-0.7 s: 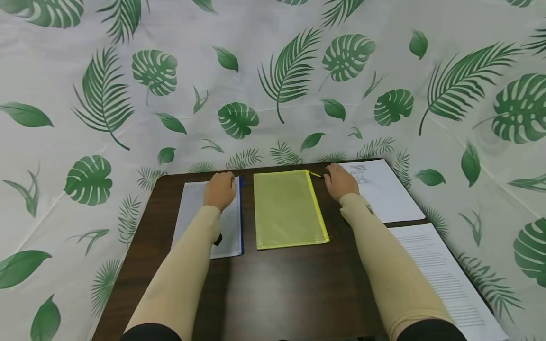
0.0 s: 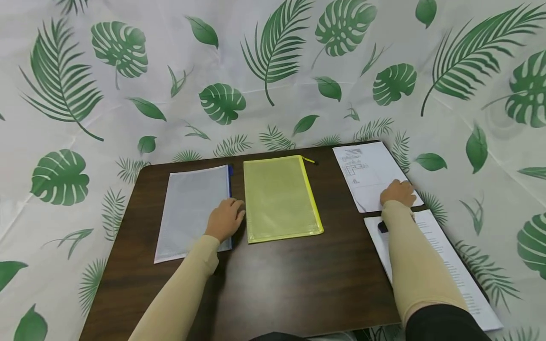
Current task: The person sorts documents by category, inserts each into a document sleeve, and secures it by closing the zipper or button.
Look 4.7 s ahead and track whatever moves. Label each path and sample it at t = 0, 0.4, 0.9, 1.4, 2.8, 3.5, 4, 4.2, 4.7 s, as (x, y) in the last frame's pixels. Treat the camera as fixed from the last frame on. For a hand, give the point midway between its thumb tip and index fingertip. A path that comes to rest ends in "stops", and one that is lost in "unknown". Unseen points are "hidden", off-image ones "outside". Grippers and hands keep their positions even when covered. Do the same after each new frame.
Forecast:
white papers with diagram: (373, 175) (373, 175) (373, 175) (373, 175) hidden (361, 173) (338, 176) (334, 179) (329, 190)
left hand: (246, 207) (253, 215) (271, 193) (311, 187) (308, 199) (305, 199) (303, 197) (301, 195) (299, 192)
right hand: (397, 187) (407, 190) stops

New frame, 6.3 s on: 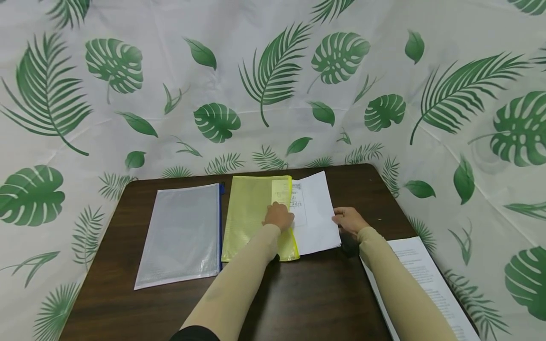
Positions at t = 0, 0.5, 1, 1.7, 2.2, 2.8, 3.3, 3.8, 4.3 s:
white papers with diagram: (304, 214) (301, 214) (296, 215) (296, 215) (294, 215) (294, 216) (289, 216) (285, 216) (279, 218)
right hand: (334, 215) (330, 215) (325, 213) (325, 209) (322, 207) (320, 208) (317, 209) (313, 209) (307, 211)

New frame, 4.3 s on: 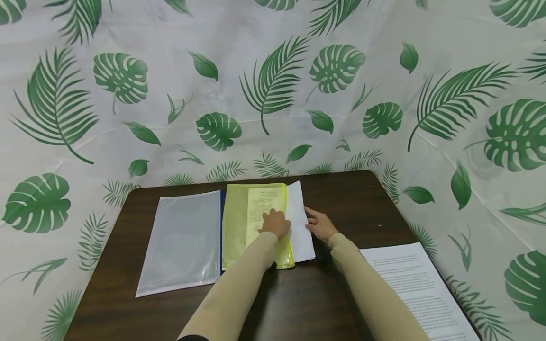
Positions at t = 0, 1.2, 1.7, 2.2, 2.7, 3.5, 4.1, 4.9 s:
yellow zipper document sleeve: (257, 225) (257, 225) (257, 226) (257, 227) (258, 227) (257, 233) (257, 231) (259, 237)
white papers with diagram: (280, 224) (271, 225) (268, 226) (263, 227) (258, 227) (256, 232) (256, 230) (261, 239)
left hand: (288, 220) (288, 219) (289, 221) (290, 222) (290, 220) (287, 231) (285, 230) (285, 188)
right hand: (307, 217) (299, 218) (297, 220) (294, 220) (290, 220) (297, 196) (291, 191) (286, 190)

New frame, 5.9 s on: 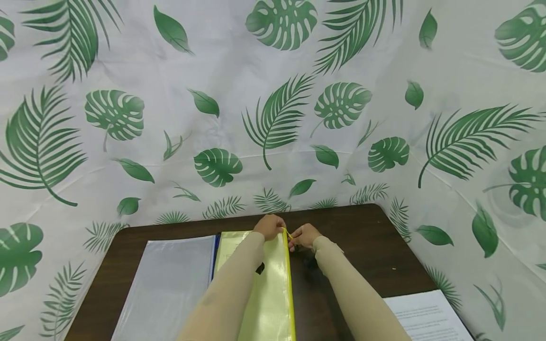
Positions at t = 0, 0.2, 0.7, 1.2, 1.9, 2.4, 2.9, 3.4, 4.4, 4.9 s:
right hand: (292, 242) (292, 244) (294, 254) (294, 267) (295, 281) (299, 298) (304, 322) outside unknown

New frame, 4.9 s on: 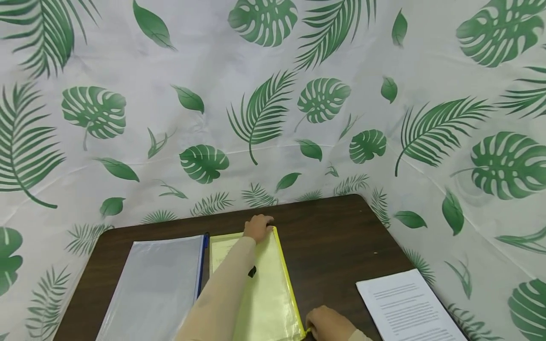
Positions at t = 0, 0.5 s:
left hand: (275, 224) (242, 232)
right hand: (310, 328) (291, 313)

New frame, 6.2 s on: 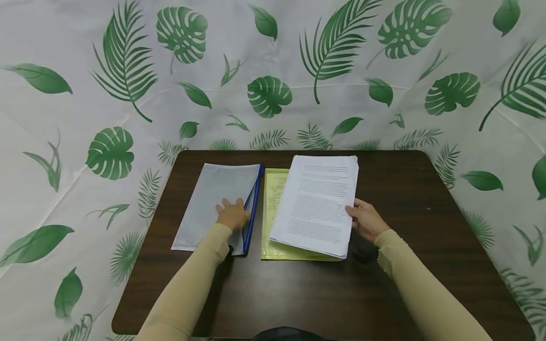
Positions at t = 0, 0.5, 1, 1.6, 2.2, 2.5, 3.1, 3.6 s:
stack of printed text pages: (317, 206) (288, 199) (277, 209) (267, 207) (266, 210) (263, 208) (258, 208) (256, 209)
right hand: (346, 203) (315, 197) (302, 203) (294, 200) (294, 206) (292, 204) (287, 202) (285, 206)

